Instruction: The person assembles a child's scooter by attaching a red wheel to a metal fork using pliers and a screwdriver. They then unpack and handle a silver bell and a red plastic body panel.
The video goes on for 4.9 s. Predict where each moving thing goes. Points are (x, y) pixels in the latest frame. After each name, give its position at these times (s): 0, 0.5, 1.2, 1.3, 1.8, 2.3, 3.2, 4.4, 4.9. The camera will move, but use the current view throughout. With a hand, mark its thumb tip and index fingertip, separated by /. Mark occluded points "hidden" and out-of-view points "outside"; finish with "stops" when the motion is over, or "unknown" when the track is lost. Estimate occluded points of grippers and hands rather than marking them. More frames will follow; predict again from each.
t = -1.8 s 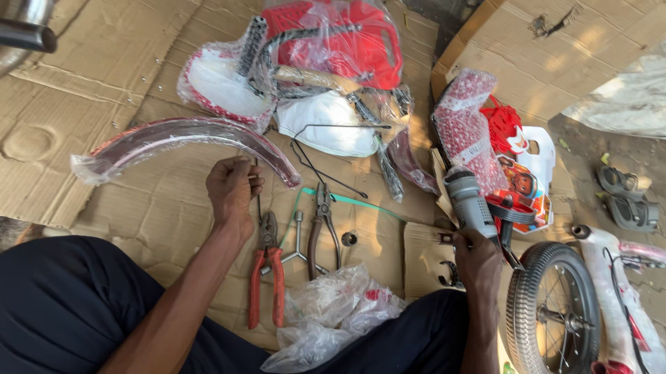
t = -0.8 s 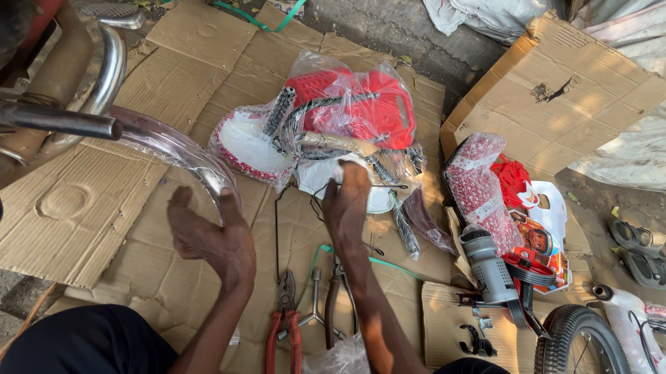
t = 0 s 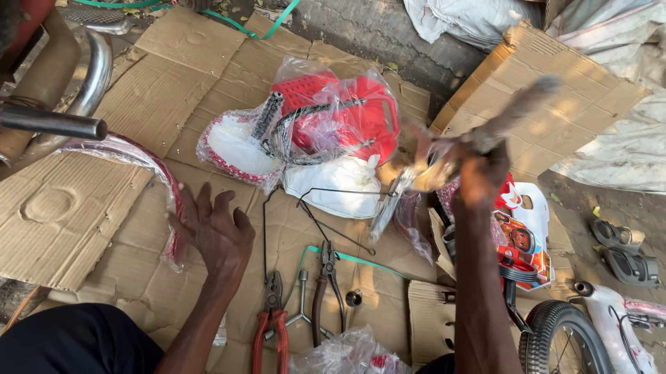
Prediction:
handlebar wrapped in brown paper and plastic: (447, 156) (466, 153) (244, 93) (213, 102) (182, 111) (191, 197) stops
red plastic backrest with cartoon sticker and metal frame: (356, 122) (356, 122) (356, 122) (356, 122) (346, 119) (370, 140) (317, 151) (216, 132) (214, 133)
silver clamp bolt: hidden hidden hidden hidden hidden hidden (312, 258) (278, 240) (273, 241)
left hand: (239, 213)/(232, 194) (264, 203)/(269, 210) (241, 201)/(259, 209) (230, 202)/(257, 204) (151, 220)/(203, 194) (177, 225)/(222, 228) (300, 272)/(317, 246) (264, 234)/(257, 243) (258, 233)/(271, 245)
right hand: (462, 136)/(472, 129) (542, 151)/(555, 137) (262, 106)/(244, 98) (244, 136)/(218, 128) (275, 115)/(294, 118) (391, 242)/(386, 224) (326, 266)/(324, 254) (287, 242)/(281, 233) (283, 242)/(279, 231)

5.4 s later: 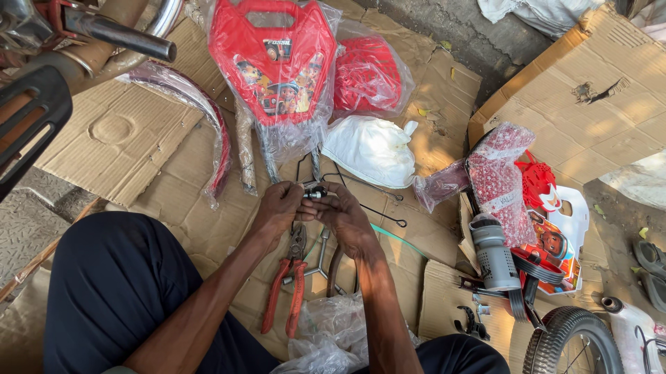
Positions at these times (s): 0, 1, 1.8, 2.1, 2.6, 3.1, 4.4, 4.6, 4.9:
silver clamp bolt: (314, 194) (313, 190) (329, 198) (331, 205) (317, 211) (306, 199) (320, 196) stops
left hand: (301, 184)/(306, 198) (302, 180)/(307, 192) (321, 193)/(311, 192) (325, 208)/(322, 198) (312, 209)/(310, 200) (299, 203)/(300, 202) (314, 205)/(313, 197) (311, 204)/(310, 191) (307, 203)/(304, 192)
right hand: (316, 205)/(314, 186) (318, 197)/(316, 183) (346, 188)/(326, 185) (347, 195)/(331, 193) (332, 219)/(331, 212) (332, 200)/(334, 191) (335, 198)/(335, 193) (334, 197)/(332, 194) (329, 198)/(330, 195)

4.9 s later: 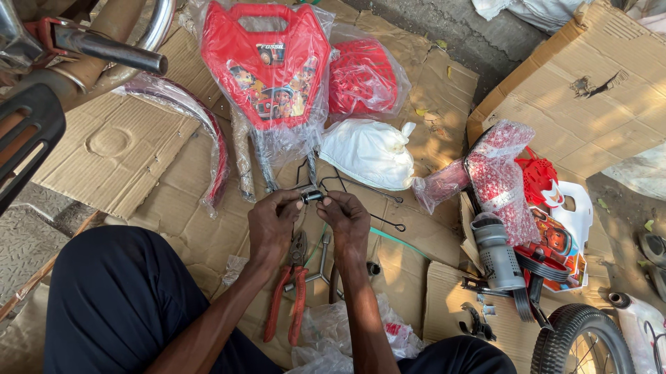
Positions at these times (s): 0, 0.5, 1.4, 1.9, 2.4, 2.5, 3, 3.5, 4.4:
red plastic backrest with cartoon sticker and metal frame: (270, 85) (268, 85) (268, 83) (261, 85) (238, 77) (237, 75) (240, 78) (230, 57) (308, 170)
silver clamp bolt: (312, 197) (314, 196) (314, 194) (299, 180) (261, 151) (260, 149) (253, 149) (237, 88) (339, 112)
left hand: (302, 205)/(299, 194) (303, 199)/(298, 203) (307, 210)/(301, 206) (298, 191)/(285, 175) (284, 170)/(247, 142) (279, 167)/(247, 141) (269, 158)/(243, 140) (244, 97)/(215, 66) (333, 138)/(328, 101)
right hand: (325, 200)/(325, 196) (320, 205)/(324, 200) (326, 199)/(324, 189) (318, 182)/(320, 169) (282, 157)/(279, 144) (278, 155)/(275, 141) (275, 152)/(270, 138) (401, 266)/(401, 263) (263, 238)/(262, 233)

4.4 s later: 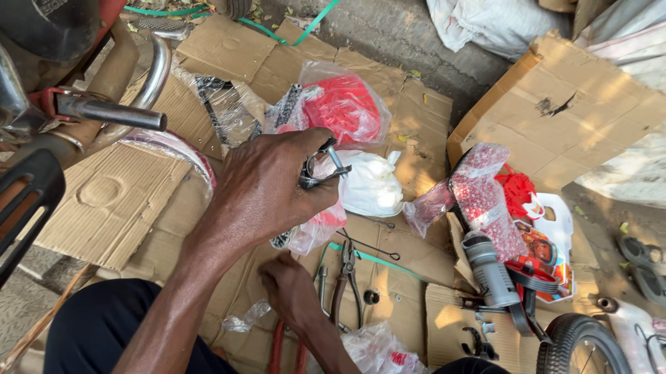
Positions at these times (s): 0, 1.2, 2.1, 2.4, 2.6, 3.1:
red plastic backrest with cartoon sticker and metal frame: (310, 213) (332, 216) stops
silver clamp bolt: (336, 160) (383, 143) (384, 148) stops
left hand: (333, 184)/(325, 150) (382, 173)/(364, 149) (375, 177)/(362, 157) (381, 175)/(362, 157) (383, 175)/(366, 150) (393, 176)/(355, 153)
right hand: (266, 276)/(264, 271) (398, 169)/(392, 164) (388, 194)/(381, 188) (406, 185)/(408, 172) (398, 178)/(401, 159) (395, 172)/(407, 160)

